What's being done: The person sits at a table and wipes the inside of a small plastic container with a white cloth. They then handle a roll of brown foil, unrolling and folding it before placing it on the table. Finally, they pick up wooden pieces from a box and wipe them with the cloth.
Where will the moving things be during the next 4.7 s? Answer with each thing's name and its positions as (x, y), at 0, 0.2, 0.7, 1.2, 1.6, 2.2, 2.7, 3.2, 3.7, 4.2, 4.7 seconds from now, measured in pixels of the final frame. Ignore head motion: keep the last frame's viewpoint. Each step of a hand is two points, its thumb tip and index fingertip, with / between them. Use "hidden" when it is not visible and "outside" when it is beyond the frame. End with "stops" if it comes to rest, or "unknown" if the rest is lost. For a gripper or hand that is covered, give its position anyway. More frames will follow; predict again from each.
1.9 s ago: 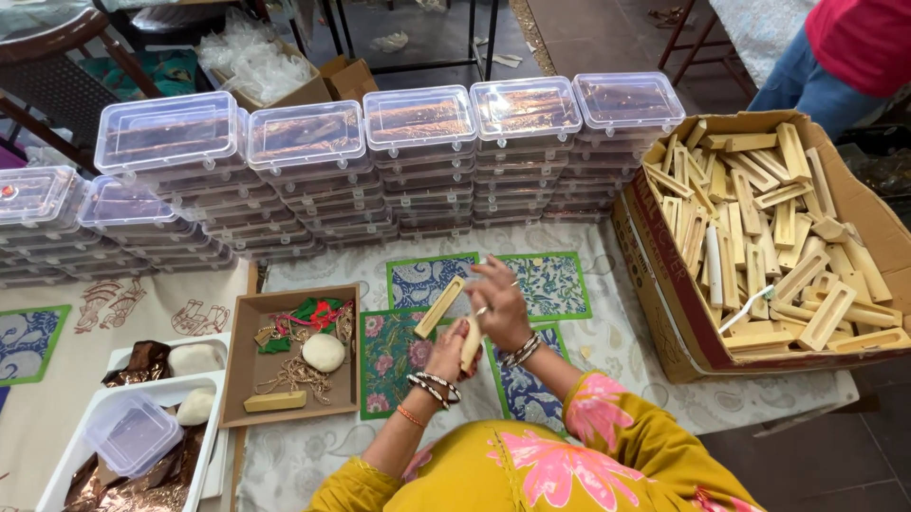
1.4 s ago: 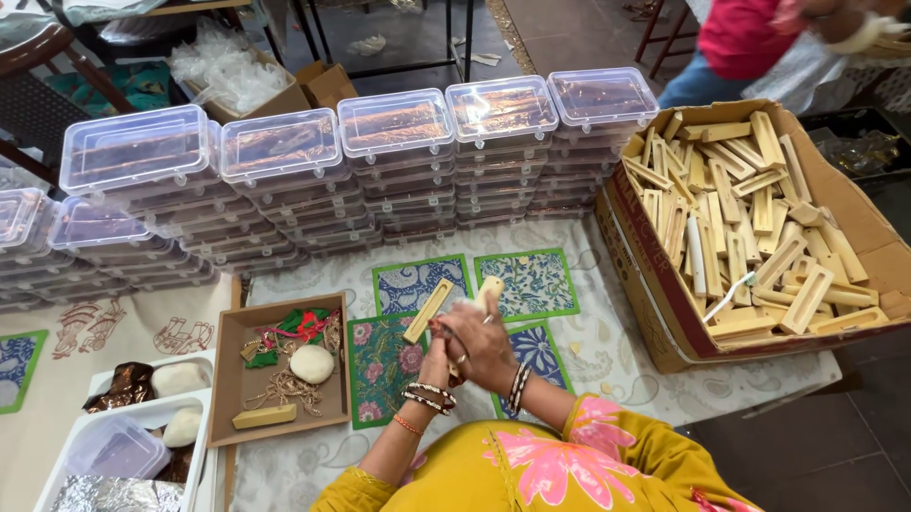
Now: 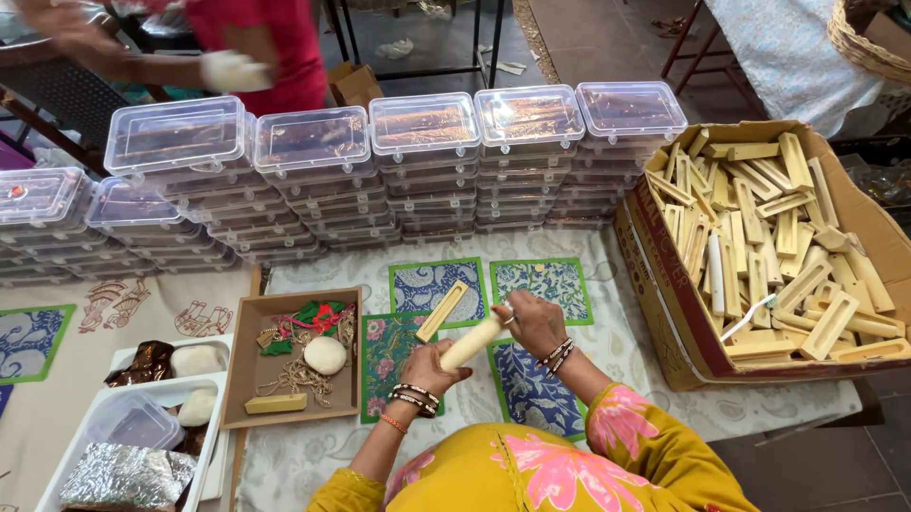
white cloth: (504, 313) (462, 340) (545, 301) (539, 295) (533, 289) (525, 281) (575, 278) (628, 275) (686, 271) (693, 288) (595, 330)
pale rounded wooden piece: (473, 341) (480, 328) (481, 348) (466, 353) (466, 353) (466, 353) (455, 362) (529, 299) (675, 234) (695, 237) (570, 306)
grooved wooden piece: (441, 310) (441, 310) (441, 310) (446, 307) (463, 313) (483, 311) (424, 332) (422, 336) (427, 334) (483, 302) (600, 291)
left hand: (475, 378)/(460, 363) (480, 377)/(469, 358) (476, 355)/(470, 365) (432, 329)/(421, 306) (451, 331)/(446, 324) (466, 329)/(471, 324) (417, 347)/(416, 345) (411, 352)/(411, 351) (411, 351)/(410, 350) (460, 328)/(460, 327) (553, 320)/(552, 316)
right hand: (488, 319)/(504, 318) (466, 329)/(470, 315) (541, 296)/(545, 308) (544, 323)/(549, 338) (525, 311)/(529, 321) (524, 268)/(519, 275) (478, 357)/(464, 338) (552, 313)/(546, 307) (680, 270)/(688, 259) (683, 274)/(684, 268) (585, 306)/(583, 286)

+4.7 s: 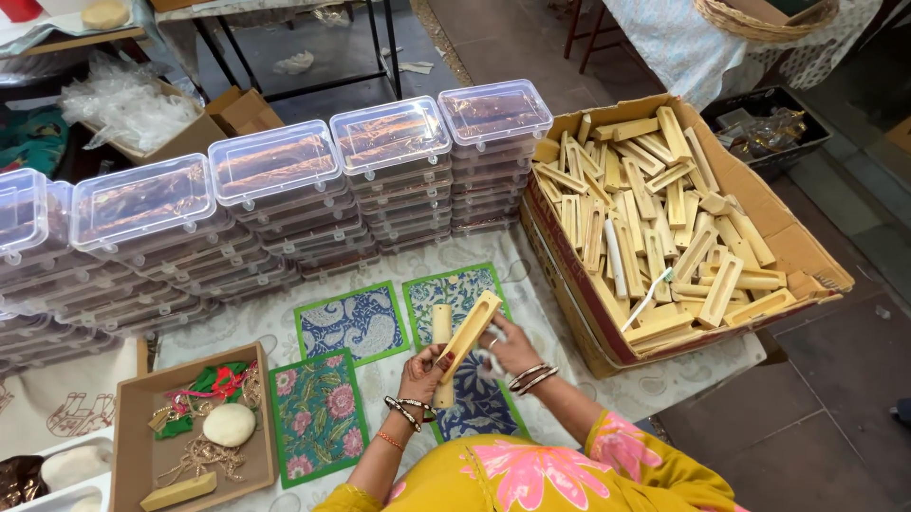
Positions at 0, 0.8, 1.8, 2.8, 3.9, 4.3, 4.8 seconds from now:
white cloth: (490, 361) (649, 214) hidden (459, 335) (648, 203) (612, 190) (624, 199)
pale rounded wooden piece: (443, 354) (386, 377) (383, 378) (389, 347) hidden hidden hidden
grooved wooden piece: hidden hidden hidden (422, 315) (374, 391) (379, 397) (381, 399)
left hand: (452, 354)/(453, 348) (399, 392)/(369, 367) (396, 399)/(383, 379) (381, 340)/(397, 340) (380, 377)/(382, 377) (384, 386)/(387, 380) (387, 385)/(390, 383)
right hand: (475, 338)/(474, 316) (641, 217)/(665, 201) (602, 208)/(615, 204) (449, 331)/(444, 333) (650, 211)/(653, 198) (604, 191)/(616, 187) (610, 187)/(628, 190)

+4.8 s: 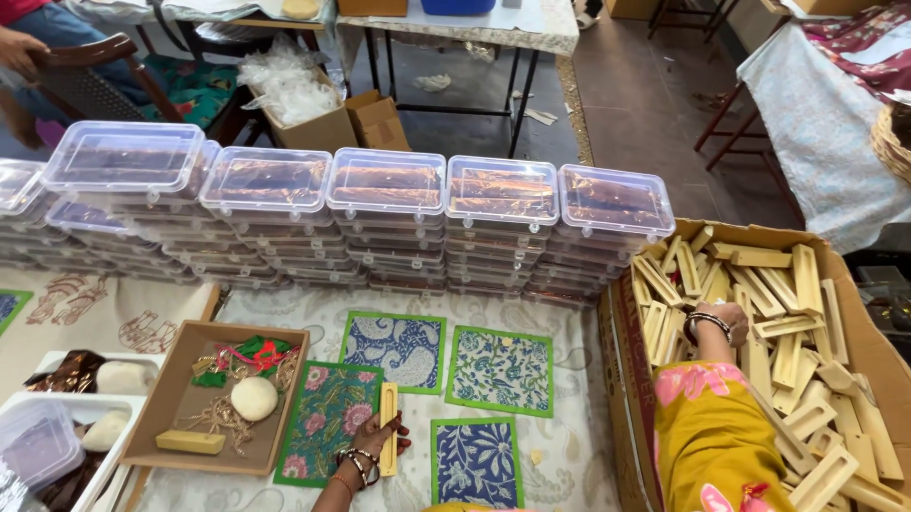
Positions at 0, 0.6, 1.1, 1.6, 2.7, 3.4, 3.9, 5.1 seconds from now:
white cloth: (717, 328) (737, 365) (384, 418) (310, 448) hidden hidden (322, 426) (364, 406)
grooved wooden piece: (389, 428) (380, 432) (339, 365) (284, 391) (378, 430) (377, 425) (371, 402) (367, 385)
grooved wooden piece: hidden (750, 290) (339, 360) (280, 389) (306, 462) stops
left hand: (399, 416)/(402, 414) (388, 410)/(393, 414) (309, 356)/(344, 350) (297, 391)/(303, 373) (345, 455)/(352, 420) (349, 450)/(351, 434) (351, 389)/(377, 412) (350, 397)/(359, 395)
right hand: (704, 306)/(724, 317) (753, 335)/(751, 334) (377, 411)/(383, 389) (285, 450)/(309, 413) (410, 473)/(420, 442) (427, 468)/(426, 446) (322, 438)/(327, 413) (374, 392)/(382, 393)

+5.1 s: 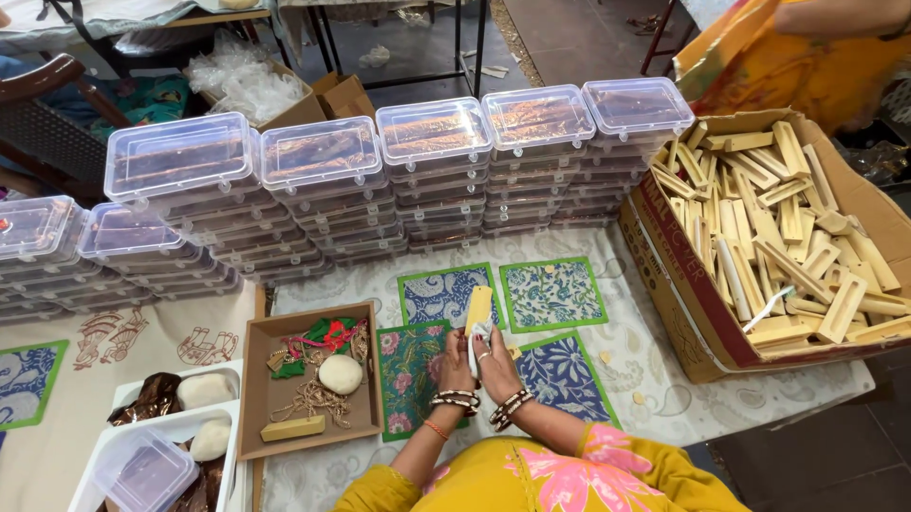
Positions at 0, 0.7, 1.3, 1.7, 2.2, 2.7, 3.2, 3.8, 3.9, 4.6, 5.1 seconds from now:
white cloth: (478, 341) (479, 331) (508, 347) (479, 321) (531, 291) (535, 340) (524, 338) (524, 326) (532, 315) (513, 334) (515, 354)
grooved wooden piece: (477, 321) (476, 309) (491, 370) (475, 354) (497, 335) (434, 331) (430, 343) stops
grooved wooden piece: (488, 372) (488, 372) (488, 372) (488, 372) (488, 372) (488, 372) (484, 352) (504, 363) (509, 355) (500, 323) (496, 372)
left hand: (464, 337)/(467, 337) (461, 328)/(455, 323) (496, 378)/(483, 370) (462, 339)/(466, 357) (481, 349)/(481, 359) (425, 344)/(410, 345) (478, 370)/(466, 360) (507, 380)/(497, 370) (507, 372)/(502, 371) (498, 366)/(482, 322) (487, 389)/(477, 354)
right hand: (487, 325)/(488, 327) (471, 335)/(469, 320) (497, 349)/(506, 350) (491, 322)/(494, 311) (532, 283)/(527, 290) (548, 321)/(539, 333) (533, 323)/(527, 333) (523, 317)/(526, 326) (538, 303)/(535, 316) (506, 326)/(507, 326) (511, 367)/(519, 358)

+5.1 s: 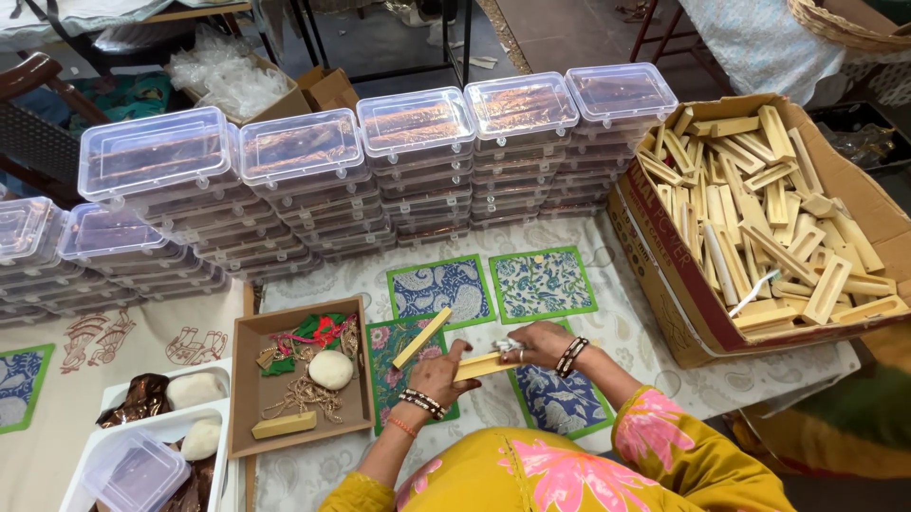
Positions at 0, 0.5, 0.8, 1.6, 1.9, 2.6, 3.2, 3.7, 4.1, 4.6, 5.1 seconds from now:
white cloth: (507, 347) (464, 333) (522, 289) (500, 311) (478, 338) (489, 342) (488, 349) (471, 317) (477, 297) (461, 324) (489, 339)
grooved wooden piece: (485, 366) (489, 337) (495, 341) (466, 335) (486, 353) (481, 330) (484, 370) (471, 338) (485, 344) (480, 350) (471, 330)
left hand: (480, 383)/(469, 348) (464, 349)/(475, 365) (473, 345)/(488, 364) (447, 337)/(466, 343) (469, 341)/(485, 352) (481, 357)/(476, 342) (489, 389)/(477, 335) (447, 328)/(470, 352) (459, 334)/(481, 358) (462, 340)/(473, 340) (464, 335)/(467, 327)
right hand: (503, 360)/(511, 351) (472, 337)/(468, 319) (533, 282)/(530, 281) (499, 318)/(497, 304) (480, 327)/(474, 327) (478, 335)/(479, 323) (484, 358)/(498, 348) (482, 327)/(486, 310) (509, 281)/(501, 288) (472, 329)/(465, 325) (489, 320)/(479, 318)

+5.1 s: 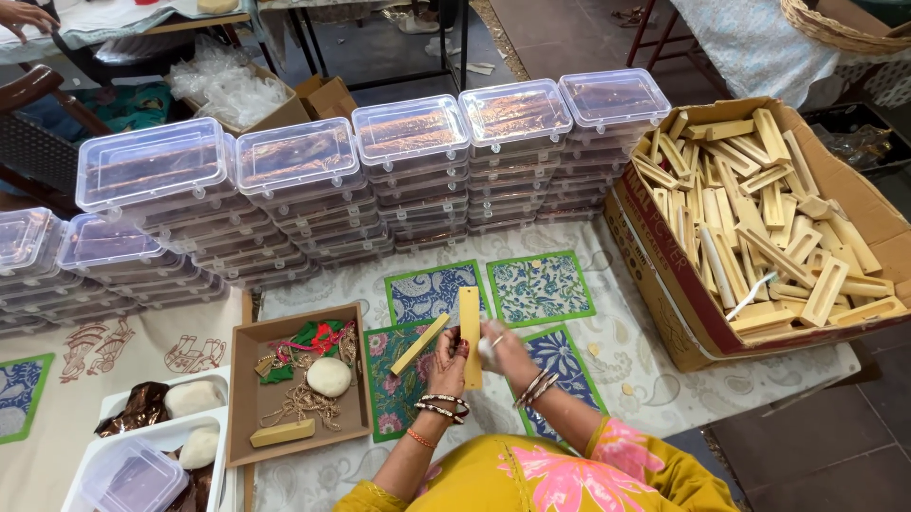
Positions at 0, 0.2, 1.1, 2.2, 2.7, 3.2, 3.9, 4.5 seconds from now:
white cloth: (488, 346) (485, 345) (491, 324) (493, 343) (493, 343) (443, 340) (461, 333) (500, 306)
grooved wooden piece: (470, 337) (470, 338) (472, 352) (476, 323) (476, 372) (461, 322) (478, 346) (461, 338)
left hand: (464, 341)/(466, 334) (466, 349)/(462, 336) (485, 388)/(469, 346) (478, 360)/(460, 325) (477, 386)/(456, 371) (467, 371)/(450, 358) (478, 370)/(456, 360) (475, 378)/(450, 355)
right hand: (488, 326)/(478, 324) (469, 350)/(467, 332) (496, 331)/(496, 318) (476, 345)/(469, 327) (479, 350)/(485, 349) (452, 366)/(446, 345) (479, 346)/(475, 327) (511, 301)/(498, 307)

